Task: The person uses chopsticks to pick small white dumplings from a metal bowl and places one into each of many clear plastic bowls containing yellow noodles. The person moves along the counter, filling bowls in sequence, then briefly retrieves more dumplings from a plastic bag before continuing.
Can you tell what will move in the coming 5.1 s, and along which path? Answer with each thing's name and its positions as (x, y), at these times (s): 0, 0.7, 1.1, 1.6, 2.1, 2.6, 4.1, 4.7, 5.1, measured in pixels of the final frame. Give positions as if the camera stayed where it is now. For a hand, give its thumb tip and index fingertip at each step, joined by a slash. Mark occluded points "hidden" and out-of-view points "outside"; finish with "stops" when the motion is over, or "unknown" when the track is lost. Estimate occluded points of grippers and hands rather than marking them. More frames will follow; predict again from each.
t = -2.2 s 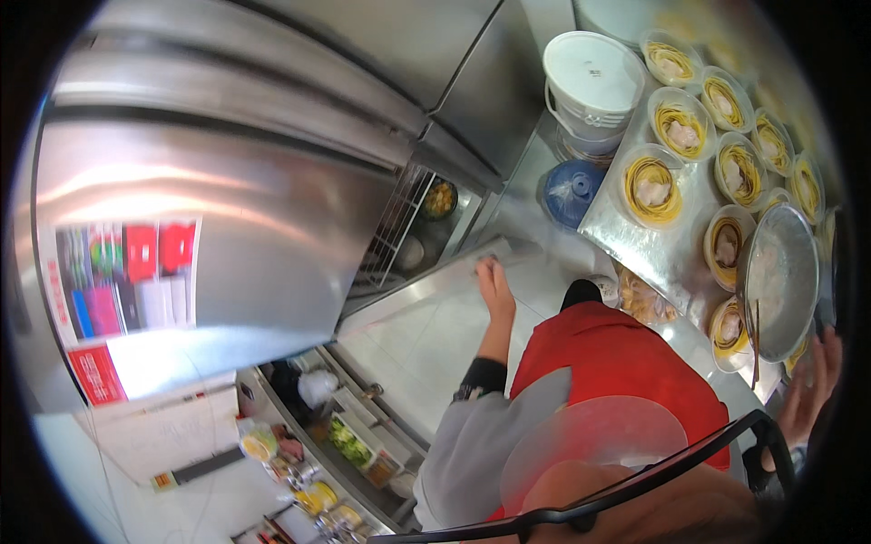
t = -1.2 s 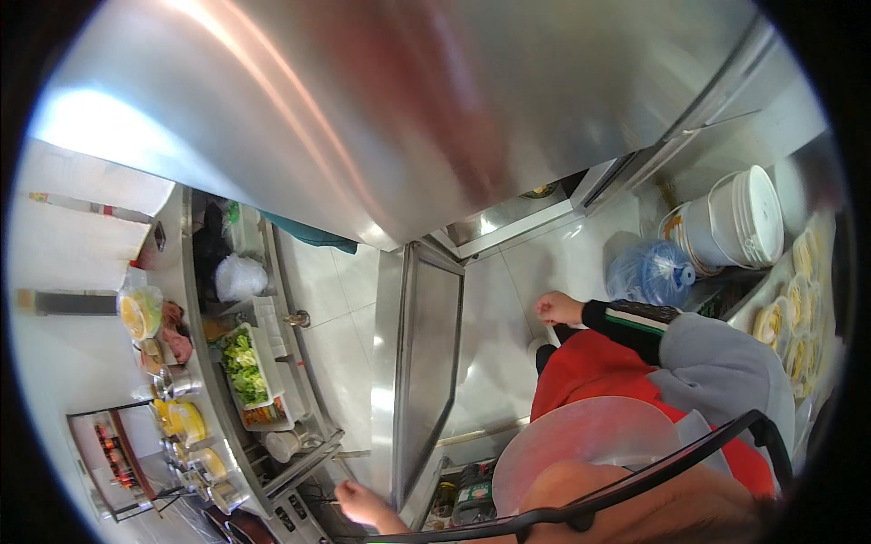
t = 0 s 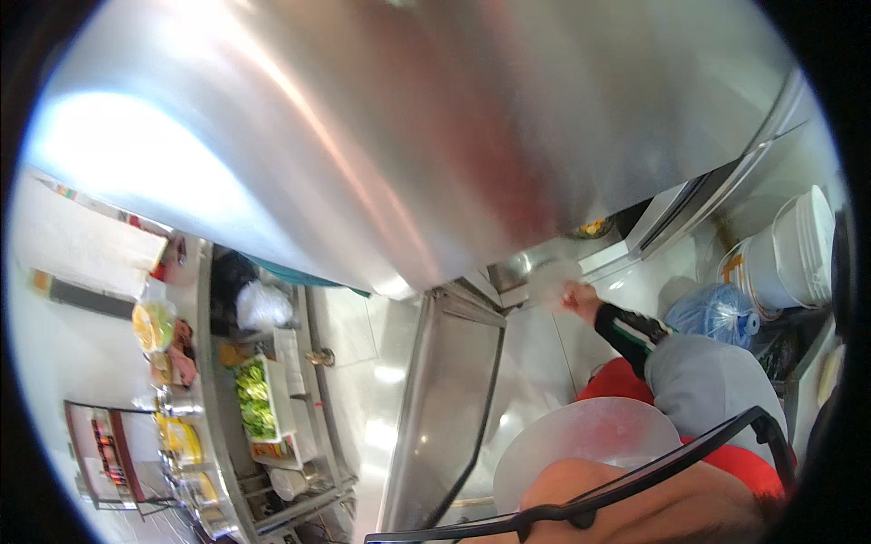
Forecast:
stainless steel fridge door: (442, 401) (490, 428) (559, 475) (710, 427) hidden hidden hidden hidden hidden
clear plastic tub of pale fish slices: (553, 286) (782, 416) hidden hidden hidden hidden hidden hidden hidden
round clear plastic lid: (553, 282) (809, 429) hidden hidden hidden hidden hidden hidden hidden
left hand: outside (398, 489)/(390, 481) (605, 482)/(600, 469) (736, 431)/(731, 420) (806, 406)/(802, 397) (807, 421)/(803, 414) unknown
right hand: (567, 285)/(571, 290) (781, 451)/(780, 449) unknown

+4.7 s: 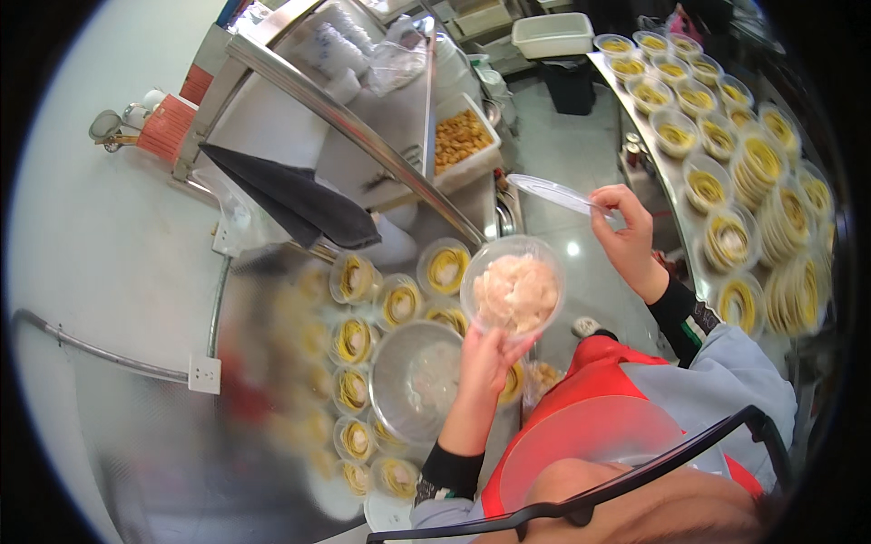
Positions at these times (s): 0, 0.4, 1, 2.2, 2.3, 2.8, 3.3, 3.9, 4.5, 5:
clear plastic tub of pale fish slices: (513, 288) (356, 216) (359, 156) hidden hidden hidden hidden (355, 159) stops
round clear plastic lid: (558, 196) (493, 118) (490, 108) hidden hidden hidden hidden (401, 130) stops
large metal mixing bowl: (419, 379) (419, 379) (419, 379) (419, 379) (419, 379) (425, 381) (465, 335) (541, 176) (531, 136) (500, 116)
pair of wooden chopsticks: (474, 395) (474, 395) (474, 395) (474, 395) (474, 395) (460, 380) (483, 326) (555, 163) (543, 143) (514, 102)
white dumpling-like piece: hidden hidden hidden hidden hidden hidden hidden hidden (494, 151) (470, 111)
left hand: (505, 332)/(497, 301) (362, 275)/(357, 266) (359, 181)/(369, 180) (439, 489)/(435, 489) (466, 467)/(472, 458) (462, 404)/(466, 391) (505, 389)/(500, 373) (554, 247)/(559, 242) (536, 196)/(535, 187) (513, 167)/(523, 168)
right hand: (596, 210)/(599, 203) (527, 119)/(527, 116) (525, 105)/(524, 104) (488, 266)/(448, 257) (511, 341)/(459, 349) (456, 384)/(462, 378) (483, 329)/(481, 329) (552, 160)/(553, 162) (550, 130)/(545, 139) (526, 87)/(519, 95)

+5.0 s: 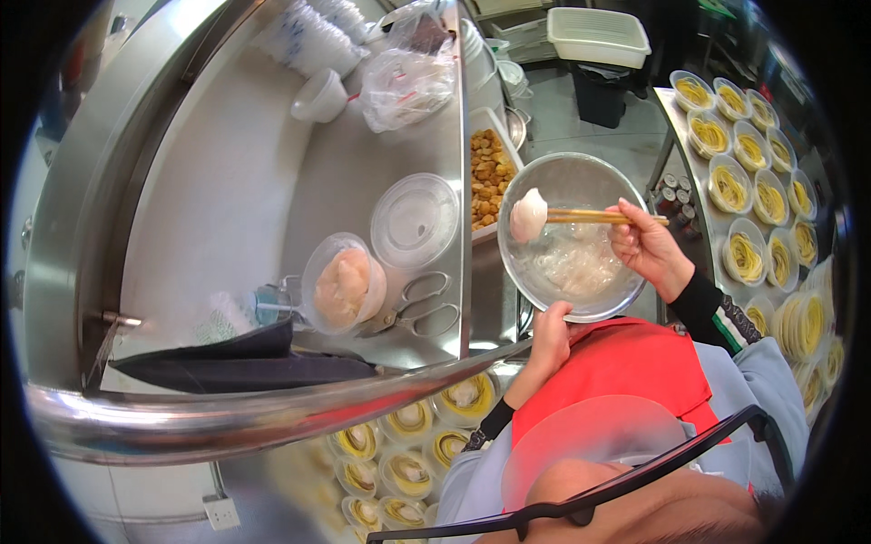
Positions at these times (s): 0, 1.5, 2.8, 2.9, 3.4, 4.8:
large metal mixing bowl: (574, 237) (593, 205) (686, 192) (696, 179) (721, 159) (752, 144)
pair of wooden chopsticks: (599, 216) (649, 224) (761, 243) (776, 261) (784, 278) (776, 187)
white dumpling-like piece: hidden hidden (722, 184) (753, 199) (777, 229) hidden
left hand: (569, 304)/(579, 297) (576, 285)/(586, 283) (637, 238)/(642, 244) (649, 216)/(650, 220) (675, 182)/(677, 180) (697, 159)/(703, 164)
right hand: (624, 199)/(610, 212) (642, 219)/(645, 221) (776, 245)/(769, 247) (789, 272)/(783, 270) (792, 281)/(785, 279) (779, 179)/(776, 183)

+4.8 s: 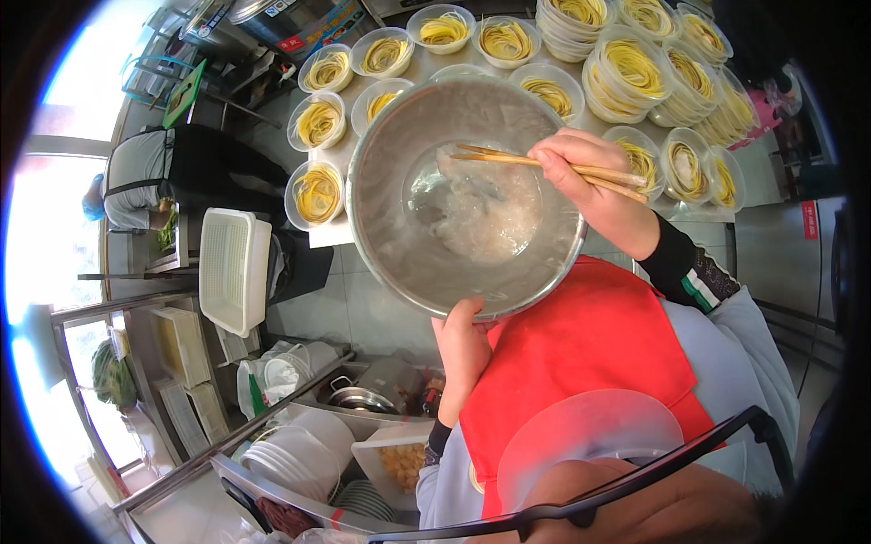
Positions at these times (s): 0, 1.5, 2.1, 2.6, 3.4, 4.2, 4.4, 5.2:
large metal mixing bowl: (467, 197) (471, 202) (445, 257) (442, 416) (449, 445) (510, 251) (531, 219) (438, 241)
pair of wooden chopsticks: (547, 165) (558, 232) (472, 271) (466, 500) outside (594, 240) (592, 225) (610, 158)
white dumpling-like piece: hidden (464, 252) (420, 346) outside outside hidden hidden hidden
white dumpling-like piece: hidden hidden hidden hidden hidden (513, 277) (513, 266) (521, 166)
left hand: (475, 300)/(474, 279) (485, 307)/(484, 290) (486, 340)/(467, 319) (517, 432)/(516, 427) (517, 458)/(516, 445) (562, 339)/(536, 321) (574, 309)/(551, 292) (469, 320)/(459, 301)
right hand: (544, 163)/(540, 163) (537, 238)/(534, 232) (477, 233)/(481, 250) (438, 481)/(458, 490) outside (590, 248)/(585, 251) (583, 224)/(576, 230) (637, 142)/(626, 155)

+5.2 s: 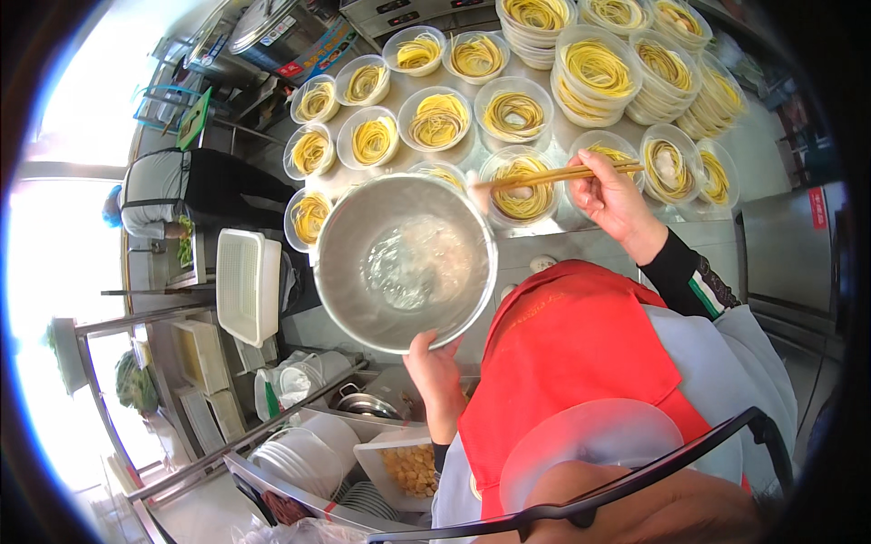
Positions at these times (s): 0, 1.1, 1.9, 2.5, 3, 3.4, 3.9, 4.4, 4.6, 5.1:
large metal mixing bowl: (406, 264) (421, 253) (433, 240) (398, 259) (440, 239) (450, 234) (451, 236) (455, 230) (461, 230) (476, 226)
pair of wooden chopsticks: (558, 175) (475, 264) (491, 223) (644, 157) (613, 214) (509, 222) (523, 219) (515, 214) (515, 212) (503, 210)
white dumpling-like piece: (478, 190) hidden hidden (522, 191) stops
white dumpling-like piece: hidden (431, 256) (426, 256) (588, 140) (605, 178) stops
white dumpling-like piece: hidden hidden hidden hidden hidden hidden hidden (436, 213) (446, 215) (421, 233)
left hand: (434, 333)/(428, 317) (445, 335)/(442, 315) (468, 330)/(460, 315) (422, 336)/(417, 318) (461, 330)/(461, 318) (463, 327)/(464, 311) (462, 327)/(456, 299) (463, 323)/(460, 295) (466, 321)/(460, 297) (475, 317)/(470, 295)
right hand: (585, 156)/(575, 170) (456, 265)/(459, 265) (530, 187)/(524, 206) (682, 167)/(673, 170) (613, 206)/(602, 211) (499, 228)/(499, 224) (499, 220)/(498, 217) (498, 210)/(497, 208) (504, 199)/(501, 201) (524, 189)/(518, 202)

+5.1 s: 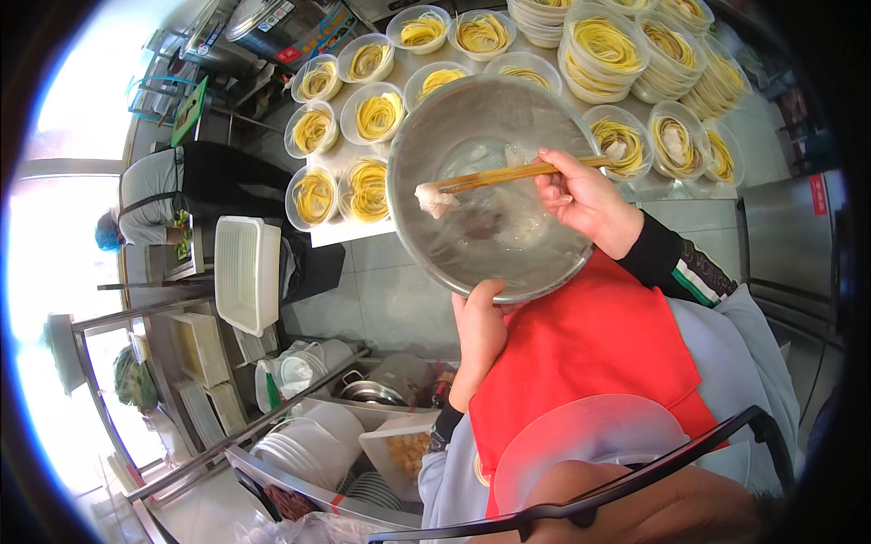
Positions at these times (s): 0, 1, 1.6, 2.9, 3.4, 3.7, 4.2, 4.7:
large metal mixing bowl: (494, 189) (396, 223) (463, 182) (479, 188) stops
pair of wooden chopsticks: (523, 171) (670, 147) (590, 182) (552, 173) (556, 157) (557, 129) (565, 146) (558, 145)
white dumpling-like piece: (433, 200) (597, 120) (611, 137) (611, 137) hidden hidden hidden hidden
left hand: (495, 285)/(488, 263) (416, 305)/(416, 287) (472, 279)/(471, 259) (488, 289)/(479, 257) stops
right hand: (544, 149)/(537, 162) (689, 147)/(679, 152) (577, 179)/(574, 178) (538, 169)/(536, 165) (542, 154)/(540, 150) (549, 129)/(546, 125) (544, 146)/(545, 141) (539, 141)/(538, 134)

